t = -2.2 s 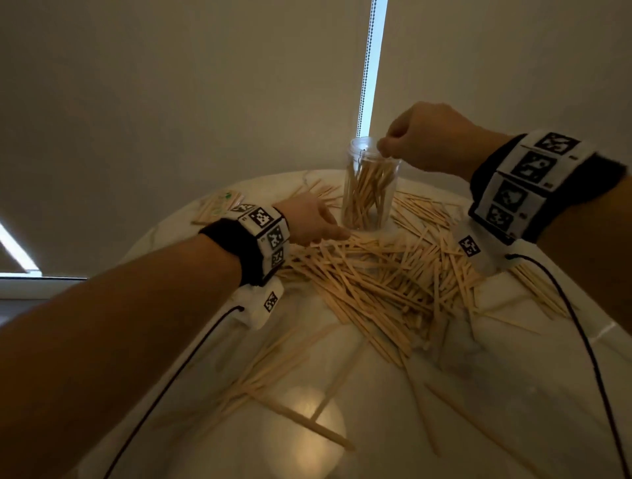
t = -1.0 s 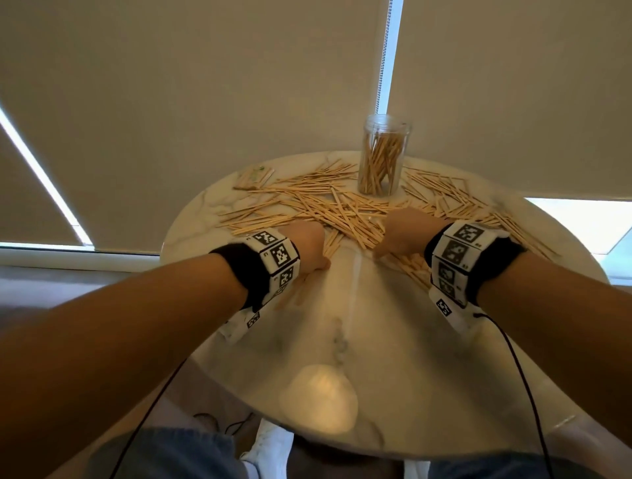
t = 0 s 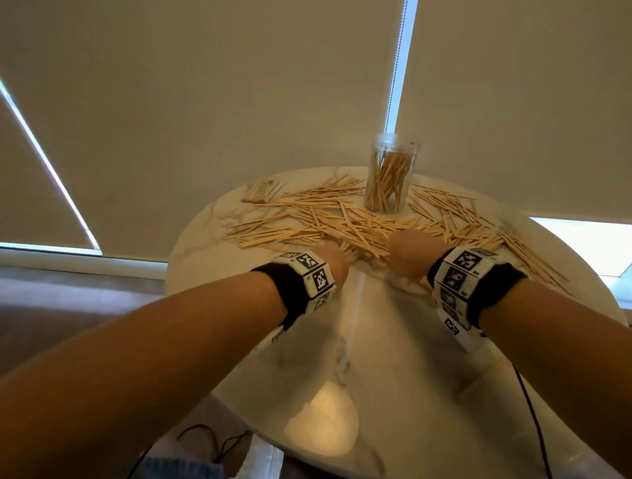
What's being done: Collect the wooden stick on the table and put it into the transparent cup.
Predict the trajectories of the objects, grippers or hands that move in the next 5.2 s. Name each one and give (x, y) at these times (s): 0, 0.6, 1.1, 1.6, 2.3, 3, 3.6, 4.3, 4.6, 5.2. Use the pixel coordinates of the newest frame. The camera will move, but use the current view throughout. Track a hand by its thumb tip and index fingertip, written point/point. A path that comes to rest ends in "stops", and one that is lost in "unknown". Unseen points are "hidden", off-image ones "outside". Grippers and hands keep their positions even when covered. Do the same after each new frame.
first bundle of wooden sticks: (344, 251) (338, 205) (332, 200) (320, 194) (320, 205) (344, 202) (337, 207) (340, 200) (338, 174) (334, 171)
left hand: (341, 267)/(338, 251) (342, 196)/(345, 221) (337, 172)/(346, 197) (321, 155)/(333, 176) (322, 170)/(331, 192) (370, 199)/(374, 203) (335, 172)/(343, 188) (362, 154)/(360, 183) (339, 145)/(350, 166) (343, 143)/(350, 168)
right hand: (394, 258)/(397, 261) (400, 222)/(397, 229) (351, 227)/(346, 221) (366, 254)/(381, 250) (382, 233)/(384, 239) (356, 212)/(349, 201) (348, 225)/(347, 224) (376, 183)/(372, 190) (359, 182)/(362, 175) (350, 225)/(350, 230)

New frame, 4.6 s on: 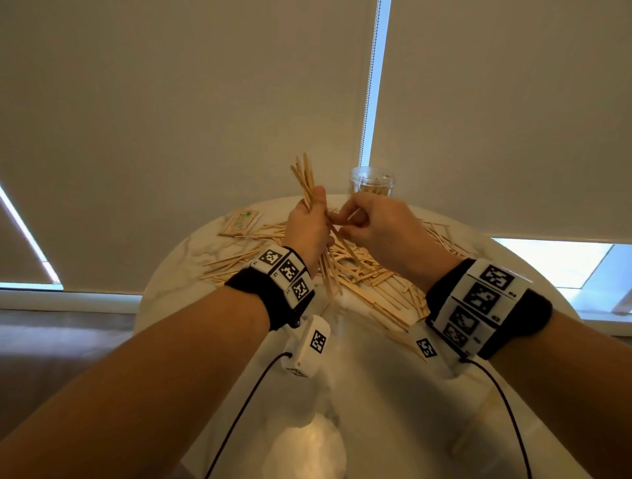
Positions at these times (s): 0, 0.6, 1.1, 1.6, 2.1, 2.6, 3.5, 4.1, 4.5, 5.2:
first bundle of wooden sticks: (317, 212) (313, 210) (370, 242) (366, 260) (364, 240) (351, 241) (373, 183) hidden hidden hidden
left hand: (317, 186)/(329, 206) (321, 184)/(329, 209) (386, 259)/(365, 273) (392, 295)/(370, 221) (333, 194)/(344, 225) (350, 224)/(344, 234) (384, 197)/(353, 174) (385, 209)/(349, 185) (349, 266)/(321, 250) (356, 280)/(319, 286)
right hand: (339, 224)/(341, 216) (332, 267)/(332, 272) (378, 184)/(372, 210) (360, 245)/(380, 271) (401, 221)/(410, 256) (365, 219)/(375, 249) (362, 170)/(376, 174) (368, 163)/(373, 167) (425, 239)/(455, 262) (392, 304)/(407, 307)

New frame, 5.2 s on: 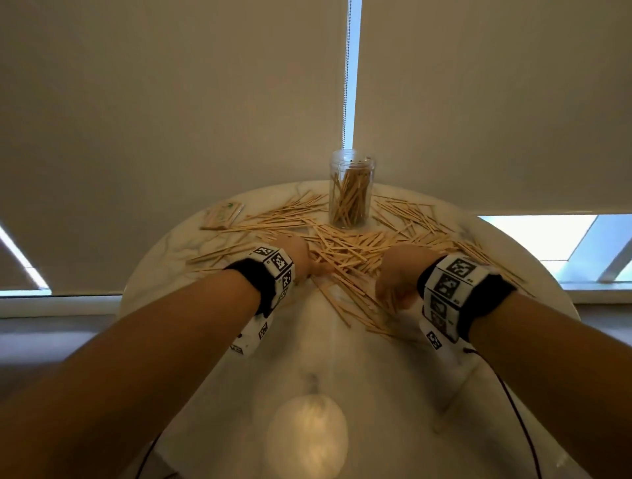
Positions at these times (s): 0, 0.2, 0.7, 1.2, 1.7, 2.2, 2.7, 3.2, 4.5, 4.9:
second bundle of wooden sticks: hidden hidden hidden (338, 253) (316, 241) (355, 242) (314, 260) (302, 228) (316, 223) (325, 235)
left hand: (340, 266)/(304, 274) (334, 267)/(296, 238) (332, 274)/(291, 256) (326, 262)/(319, 265) (324, 228)/(316, 253) (359, 205)/(345, 257) (306, 222)/(309, 244) (304, 201)/(309, 209) (338, 189)/(336, 218) (335, 181)/(343, 205)
right hand: (376, 288)/(392, 289) (382, 287)/(396, 291) (359, 287)/(393, 292) (402, 292)/(406, 294) (405, 279)/(407, 296) (355, 256)/(350, 261) (326, 264)/(313, 262) (318, 226)/(328, 242) (340, 198)/(344, 221) (327, 171)/(329, 182)

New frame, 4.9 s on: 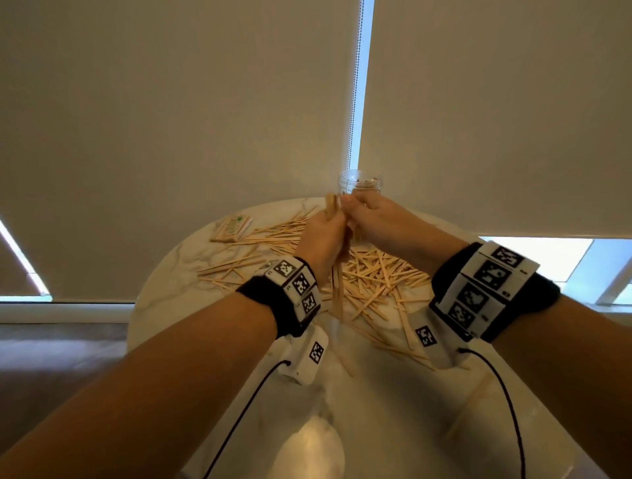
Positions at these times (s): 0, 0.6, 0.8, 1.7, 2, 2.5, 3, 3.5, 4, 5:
second bundle of wooden sticks: (336, 252) (328, 224) (336, 222) (378, 165) (360, 184) (361, 194) hidden hidden hidden hidden
third bundle of wooden sticks: hidden hidden hidden hidden hidden hidden hidden (383, 277) (383, 288) (412, 251)
small bunch of wooden sticks: hidden hidden hidden hidden hidden hidden hidden hidden (339, 287) (359, 270)
left hand: (346, 201)/(353, 225) (312, 174)/(324, 199) (320, 181)/(329, 192) (357, 201)/(325, 178) (365, 205)/(344, 184) (359, 209)/(342, 187) (361, 216)/(332, 205) (345, 284)/(338, 268) (340, 292)/(340, 281) (336, 274)/(344, 275)
right hand: (341, 193)/(340, 202) (323, 259)/(327, 274) (337, 257)/(347, 271) (382, 158)/(394, 173) (348, 171)/(368, 176) (357, 180)/(363, 181) (362, 158)/(366, 171) (366, 262)/(403, 269) (374, 285)/(382, 281) (408, 260)/(409, 260)

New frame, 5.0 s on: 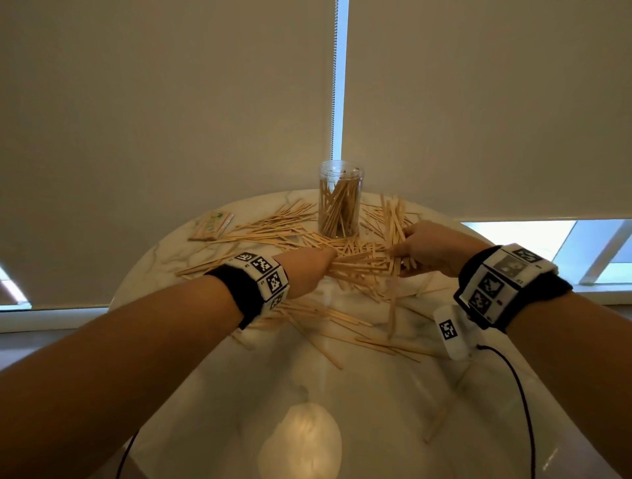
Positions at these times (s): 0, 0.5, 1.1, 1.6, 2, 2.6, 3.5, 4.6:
third bundle of wooden sticks: (394, 242) (381, 224) (316, 210) (301, 190) (316, 178) (295, 171) (327, 167) (361, 209)
small bunch of wooden sticks: (341, 264) (314, 224) hidden hidden hidden hidden hidden hidden
left hand: (317, 269)/(326, 270) (319, 231)/(323, 239) (326, 202)/(334, 220) (301, 174)/(308, 184) (321, 164)/(329, 188) (301, 154)/(309, 170) (351, 158)/(348, 180) (368, 219)/(364, 218)
right hand: (391, 251)/(391, 251) (376, 233)/(374, 235) (319, 233)/(320, 237) (323, 239)/(322, 236) (331, 206)/(324, 205) (311, 231)/(323, 231) (334, 186)/(330, 201) (361, 170)/(350, 198)

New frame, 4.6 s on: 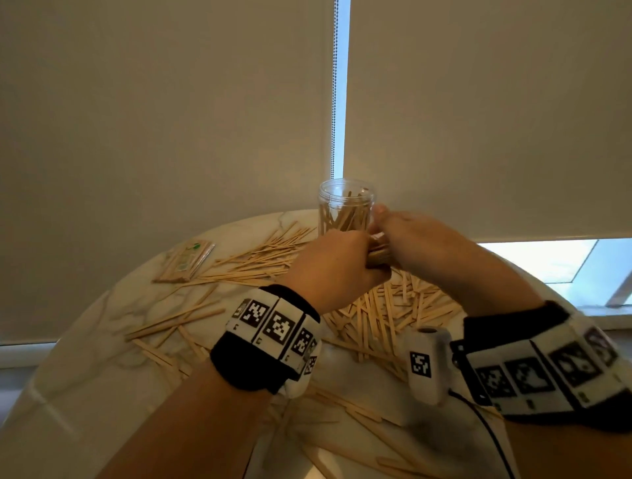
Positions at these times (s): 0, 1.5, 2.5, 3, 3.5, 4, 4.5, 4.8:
third bundle of wooden sticks: (377, 252) (341, 219) (360, 201) (361, 184) (357, 192) (350, 205) (352, 214) hidden
left hand: (388, 264)/(381, 261) (335, 173)/(342, 198) (295, 193)/(325, 215) (361, 215)/(306, 192) (372, 219)/(334, 203) (355, 228)/(325, 210) (357, 228)/(324, 207) (356, 233)/(332, 223)
right hand: (377, 198)/(363, 237) (369, 169)/(368, 198) (368, 199)/(374, 229) (355, 165)/(378, 176) (354, 172)/(380, 173) (336, 192)/(340, 190) (337, 190)/(336, 189) (332, 169)/(341, 182)

